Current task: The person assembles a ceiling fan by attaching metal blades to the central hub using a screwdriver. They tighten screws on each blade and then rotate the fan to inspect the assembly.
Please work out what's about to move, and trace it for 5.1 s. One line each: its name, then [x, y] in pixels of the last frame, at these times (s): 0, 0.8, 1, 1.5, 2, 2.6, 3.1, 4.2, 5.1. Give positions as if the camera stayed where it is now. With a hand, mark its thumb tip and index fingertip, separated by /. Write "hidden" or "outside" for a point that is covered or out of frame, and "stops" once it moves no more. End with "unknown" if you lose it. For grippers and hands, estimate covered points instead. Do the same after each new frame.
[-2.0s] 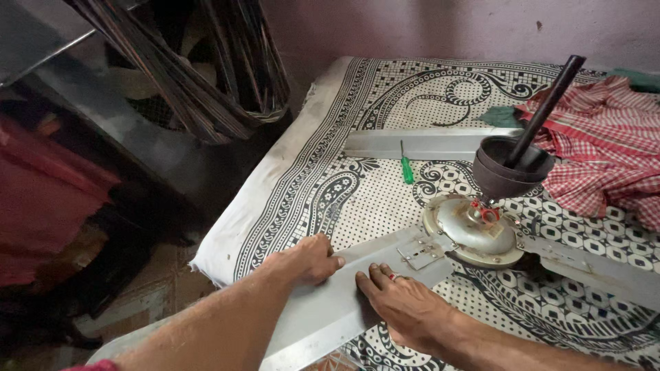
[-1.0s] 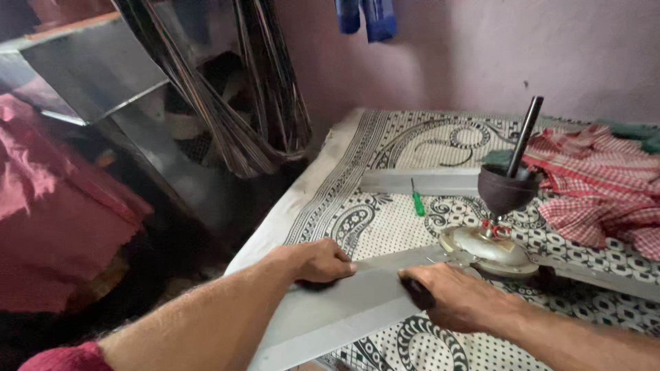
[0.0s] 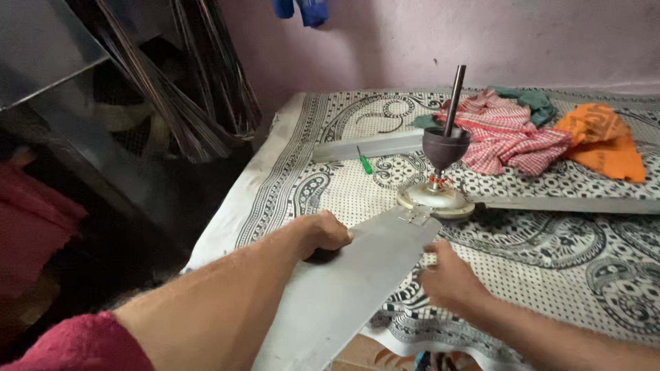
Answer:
ceiling fan with two blades and downrod: [435, 199] [439, 207] [444, 208] [456, 216] [484, 233] [535, 260] [559, 281] [580, 321] [506, 283]
left hand: [350, 237]/[336, 238] [366, 260]/[343, 258] [368, 267]/[351, 269] [375, 277]/[359, 281] [401, 302]/[367, 291] [459, 339]/[432, 329] outside outside outside/[488, 366]
right hand: [421, 271]/[422, 251] [412, 275]/[404, 280] [414, 282]/[405, 290] [422, 291]/[415, 297] [453, 313]/[444, 315] [537, 346]/[536, 352] outside outside outside

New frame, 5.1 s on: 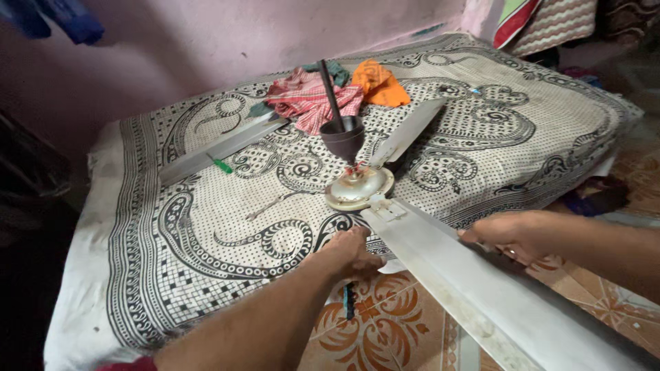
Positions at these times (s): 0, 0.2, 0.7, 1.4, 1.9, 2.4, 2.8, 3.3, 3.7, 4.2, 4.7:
ceiling fan with two blades and downrod: [359, 187] [364, 186] [358, 189] [366, 182] [367, 178] [370, 169] [354, 160] [341, 153] [337, 136] [310, 109] [301, 103]
left hand: [383, 264]/[364, 235] [371, 263]/[358, 240] [363, 254]/[351, 233] [369, 151]/[343, 135] [359, 106]/[341, 101] [363, 98]/[339, 97] [354, 84]/[339, 77] [328, 57]/[322, 72] [316, 34]/[305, 36] [276, 10]/[277, 19] [266, 7]/[264, 18]
right hand: [461, 236]/[475, 250] [465, 239]/[480, 252] [452, 226]/[461, 247] [439, 228]/[446, 246] [435, 221]/[442, 233] [434, 218]/[451, 226] [415, 212]/[428, 219] [400, 205]/[399, 211] [407, 187]/[411, 191] [386, 160]/[393, 164] [379, 143]/[384, 143]

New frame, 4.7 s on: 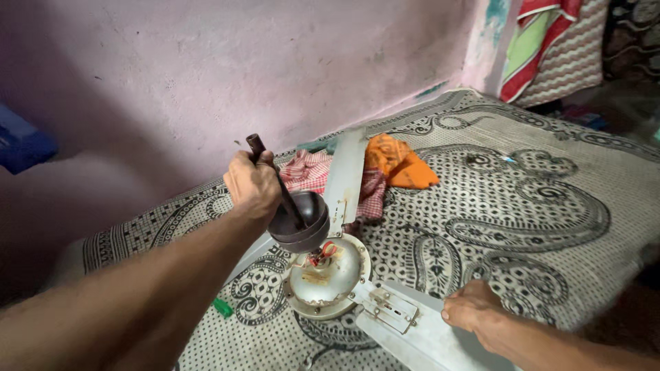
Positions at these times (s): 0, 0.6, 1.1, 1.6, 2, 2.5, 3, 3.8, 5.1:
ceiling fan with two blades and downrod: [326, 273] [321, 247] [319, 255] [331, 258] [332, 256] [328, 259] [324, 262] [328, 265] [322, 271]
left hand: [265, 150]/[261, 162] [272, 154]/[267, 164] [273, 168]/[270, 174] [320, 190]/[317, 187] [326, 191]/[321, 188] [319, 198]/[319, 190] [295, 272]/[270, 267] [310, 291]/[293, 291] [303, 297]/[291, 297]
right hand: [445, 310]/[452, 308] [422, 277]/[429, 270] [420, 274]/[430, 260] [388, 261]/[381, 238] [330, 207]/[323, 202] [327, 201]/[323, 199] [350, 231]/[350, 210] [385, 297]/[367, 258] [375, 304]/[364, 263]

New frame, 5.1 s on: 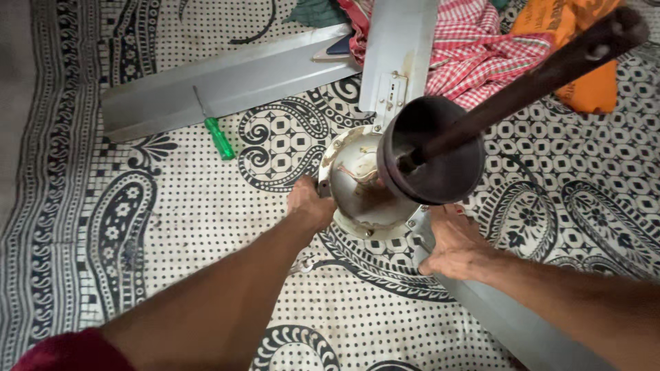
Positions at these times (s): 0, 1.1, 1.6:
ceiling fan with two blades and downrod: [372, 184] [355, 192] [354, 201]
left hand: [332, 200]/[316, 187] [288, 259]/[273, 232] [317, 302]/[307, 264]
right hand: [425, 273]/[436, 205] [415, 271]/[427, 222] [459, 327]/[467, 272]

